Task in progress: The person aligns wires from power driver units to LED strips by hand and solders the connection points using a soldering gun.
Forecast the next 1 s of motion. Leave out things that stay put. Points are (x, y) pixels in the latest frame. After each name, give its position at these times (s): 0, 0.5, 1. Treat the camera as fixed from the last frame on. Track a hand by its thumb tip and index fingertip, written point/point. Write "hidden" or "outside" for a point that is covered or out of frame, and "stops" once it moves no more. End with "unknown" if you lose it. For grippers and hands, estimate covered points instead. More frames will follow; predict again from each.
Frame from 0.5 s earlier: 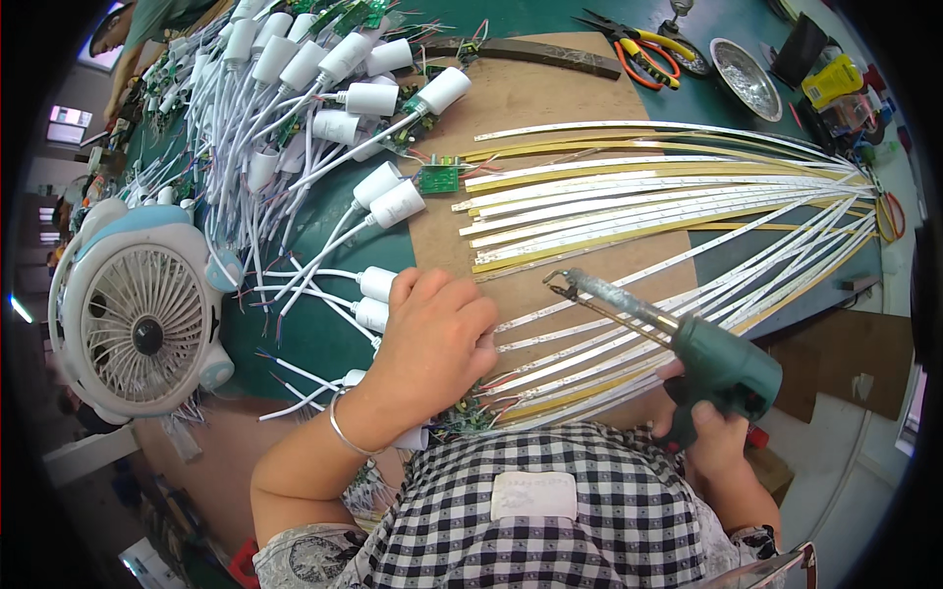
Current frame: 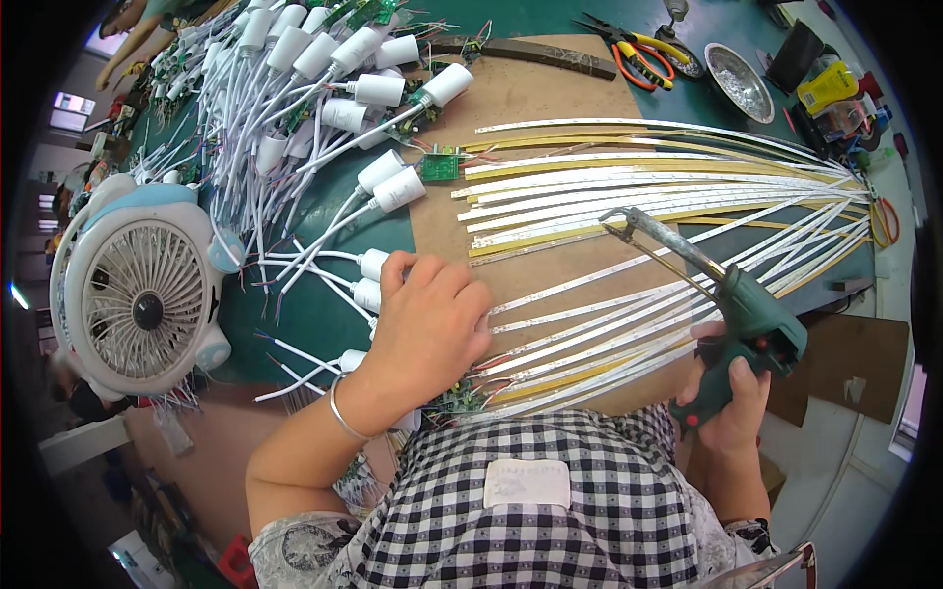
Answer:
green soldering gun: (747, 309) (739, 298) (810, 262)
white LED strip: (656, 252) (646, 226) (663, 217)
left hand: (476, 318)/(476, 314) (480, 278)/(470, 274) (454, 294)/(445, 276)
right hand: (738, 359)/(724, 312) (731, 349)/(716, 296) (816, 304)/(799, 258)

